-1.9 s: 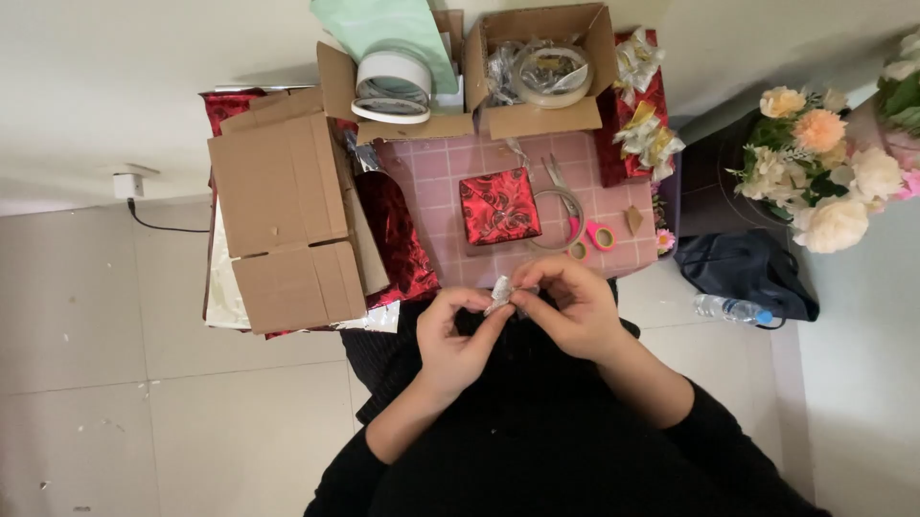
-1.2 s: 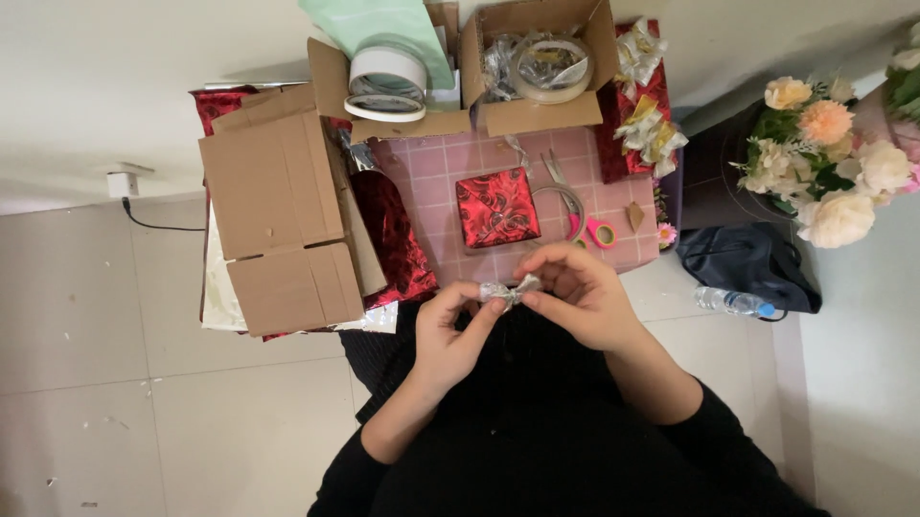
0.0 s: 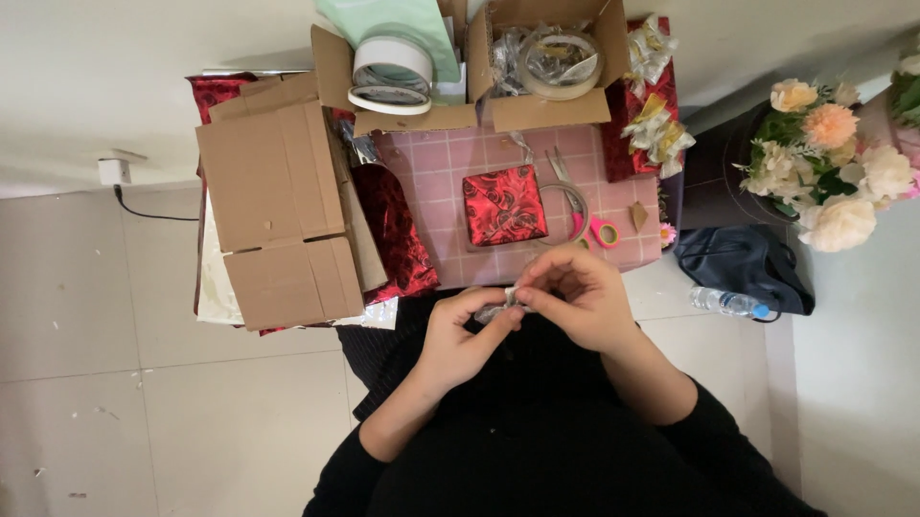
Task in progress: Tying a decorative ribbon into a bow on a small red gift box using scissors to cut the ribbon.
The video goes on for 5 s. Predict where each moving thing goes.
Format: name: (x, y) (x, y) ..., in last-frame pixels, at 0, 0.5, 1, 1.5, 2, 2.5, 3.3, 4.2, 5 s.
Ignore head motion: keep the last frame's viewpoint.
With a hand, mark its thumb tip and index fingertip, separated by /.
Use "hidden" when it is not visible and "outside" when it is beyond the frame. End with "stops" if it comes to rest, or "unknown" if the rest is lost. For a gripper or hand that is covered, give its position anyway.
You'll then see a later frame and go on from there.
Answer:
silver ribbon bow: (502, 304) (503, 302) (498, 301) (498, 300) (492, 301) (494, 299) (498, 307) (534, 293) (581, 285)
left hand: (523, 313)/(522, 303) (516, 313)/(517, 309) (514, 313)/(513, 303) (510, 309)/(510, 292) (511, 306)/(511, 288) (510, 311)/(508, 292) (524, 318)/(524, 306) (531, 305)/(534, 308) (580, 298)/(562, 298)
right hand: (518, 297)/(529, 269) (527, 290)/(525, 272) (516, 298)/(508, 287) (515, 308)/(507, 287) (511, 318)/(500, 290) (513, 305)/(505, 275) (534, 321)/(512, 301) (542, 303)/(546, 253) (595, 242)/(599, 223)

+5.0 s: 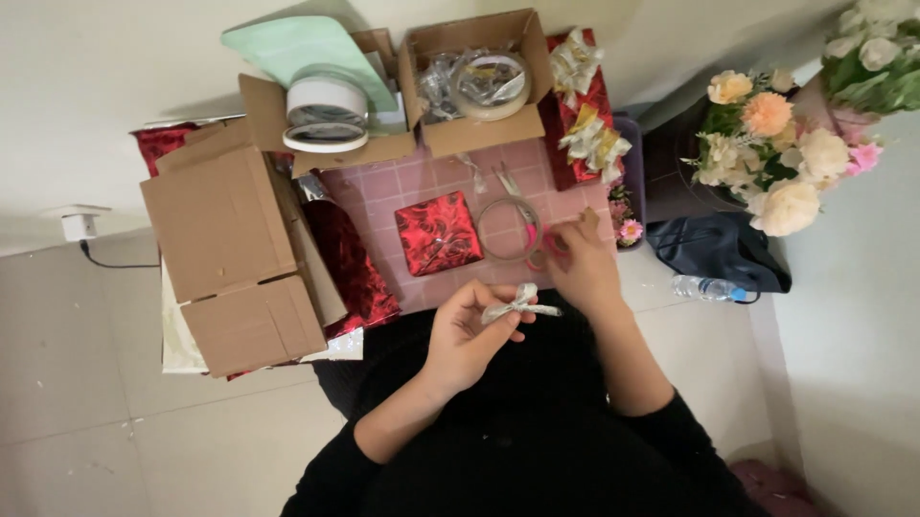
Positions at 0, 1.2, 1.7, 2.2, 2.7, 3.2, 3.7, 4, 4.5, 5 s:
silver ribbon bow: (519, 303) (480, 302) (442, 316) (428, 327) (427, 334) (408, 320) stops
pink-handled scissors: (532, 230) (550, 268) (504, 281) (481, 296) (486, 292) (476, 347) (461, 353) stops
left hand: (520, 317)/(503, 318) (484, 313)/(463, 320) (446, 325)/(427, 334) (445, 342)/(429, 305) (456, 341)/(439, 320) (432, 315)/(413, 306) stops
right hand: (545, 253)/(547, 234) (534, 322)/(552, 254) (473, 325)/(530, 284) (459, 342)/(499, 306) (466, 334)/(501, 299) (481, 433)/(451, 326) (456, 442)/(448, 367) (452, 434)/(442, 364) (450, 434)/(443, 364) (451, 418)/(445, 363)

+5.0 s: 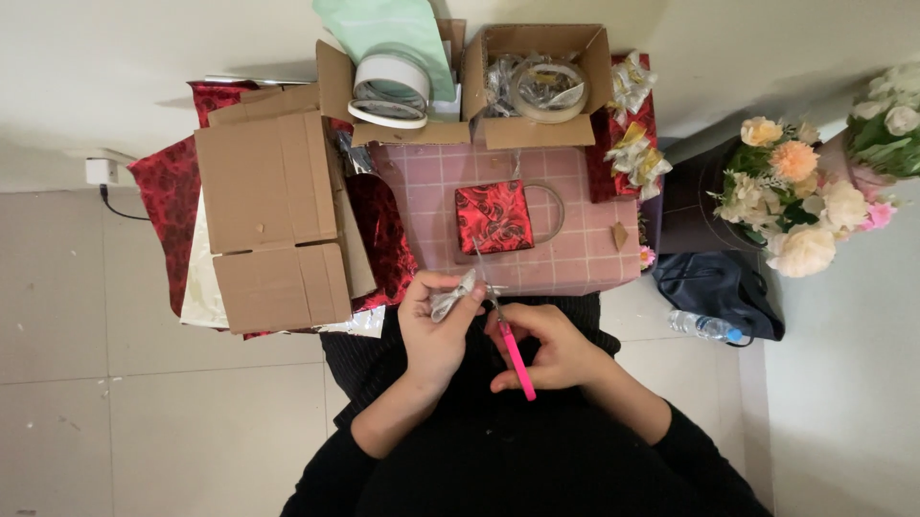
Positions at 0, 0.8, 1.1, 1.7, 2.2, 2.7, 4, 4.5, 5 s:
silver ribbon bow: (459, 294) (473, 299) (498, 294) (486, 297) (486, 307) (485, 302) (492, 291) (498, 294) (513, 296)
pink-handled scissors: (503, 325) (557, 289) (569, 275) (542, 311) (533, 334) (529, 325) (569, 247) (553, 245) (553, 241)
left hand: (482, 290)/(460, 282) (497, 300)/(476, 295) (503, 306)/(490, 301) (480, 300)/(470, 294) (481, 308)/(475, 302) (475, 299)/(476, 294) (484, 294)/(481, 282) (494, 299)/(486, 295) (507, 307)/(502, 299)
right hand: (489, 390)/(489, 338) (511, 327)/(533, 293) (519, 299)/(543, 272) (527, 387)/(514, 305) (526, 414)/(506, 337) (515, 391)/(511, 333) (575, 275)/(580, 259) (547, 279)/(558, 263) (506, 315)/(513, 293)

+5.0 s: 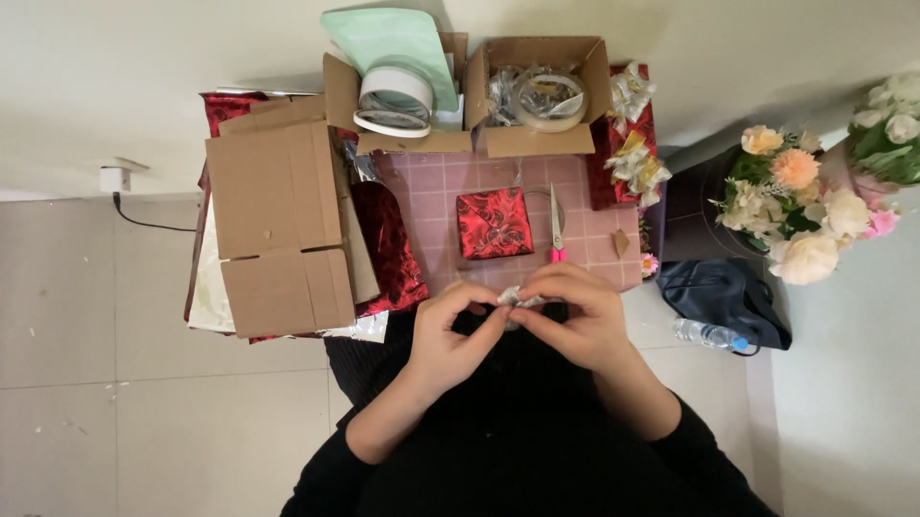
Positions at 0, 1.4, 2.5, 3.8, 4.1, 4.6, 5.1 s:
silver ribbon bow: (515, 300) (507, 310) (512, 325) (500, 315) (494, 312) (497, 312) (508, 304)
left hand: (508, 311)/(503, 303) (508, 314)/(501, 309) (504, 332)/(492, 336) (494, 318)/(480, 288) (496, 318)/(477, 293) (489, 316)/(468, 285) (488, 318)/(473, 281)
right hand: (507, 318)/(514, 297) (506, 317)/(514, 313) (512, 331)/(520, 330) (522, 313)/(528, 298) (508, 325)/(513, 309) (512, 316)/(523, 279) (527, 302)/(536, 276)

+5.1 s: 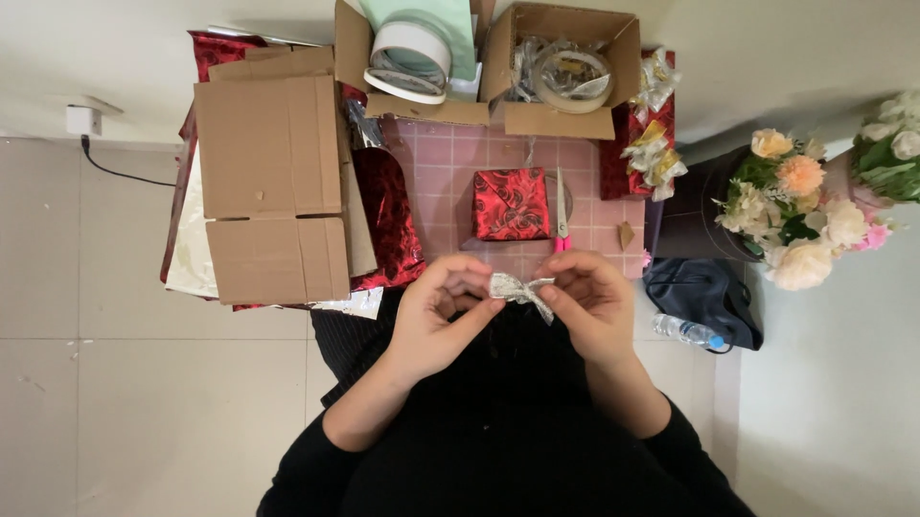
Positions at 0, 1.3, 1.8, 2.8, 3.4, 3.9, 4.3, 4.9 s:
silver ribbon bow: (523, 290) (516, 297) (519, 296) (517, 283) (515, 163) (508, 158) (500, 157) (494, 159)
left hand: (504, 304)/(491, 264) (508, 315)/(485, 293) (513, 318)/(494, 260) (507, 282)/(490, 264) (495, 167)/(495, 151) (492, 169)/(488, 149) (488, 165)/(481, 142) (492, 166)/(478, 140)
right hand: (542, 289)/(554, 263) (516, 307)/(516, 292) (520, 309)/(517, 291) (539, 284)/(548, 270) (531, 156)/(542, 141) (524, 147)/(518, 139) (514, 172)/(518, 153) (508, 173)/(508, 159)

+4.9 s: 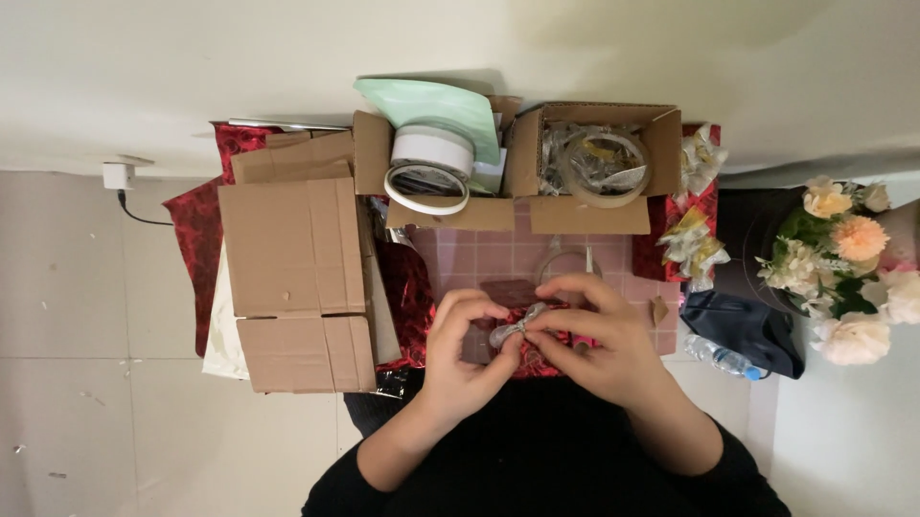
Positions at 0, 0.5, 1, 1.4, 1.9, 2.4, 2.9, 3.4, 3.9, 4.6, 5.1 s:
silver ribbon bow: (519, 326) (521, 325) (522, 340) (526, 347) (533, 359) (551, 420) (549, 443) (546, 453) (540, 468) (536, 488) (532, 493)
left hand: (517, 333)/(503, 314) (520, 333)/(508, 313) (514, 362)/(501, 335) (506, 370)/(491, 341) (510, 383)/(502, 354) (526, 433)/(528, 429) (543, 446)/(539, 410) (548, 451)/(534, 414) (560, 477)/(541, 449) (556, 480)/(543, 473) (548, 488)/(545, 487)
right hand: (534, 334)/(534, 326) (533, 331)/(533, 323) (539, 338)/(536, 332) (539, 354)/(540, 324) (559, 372)/(564, 352) (577, 424)/(591, 387) (579, 453)/(583, 441) (574, 481)/(570, 483) (593, 460)/(558, 477) (556, 515)/(557, 498) (548, 497)/(552, 498)

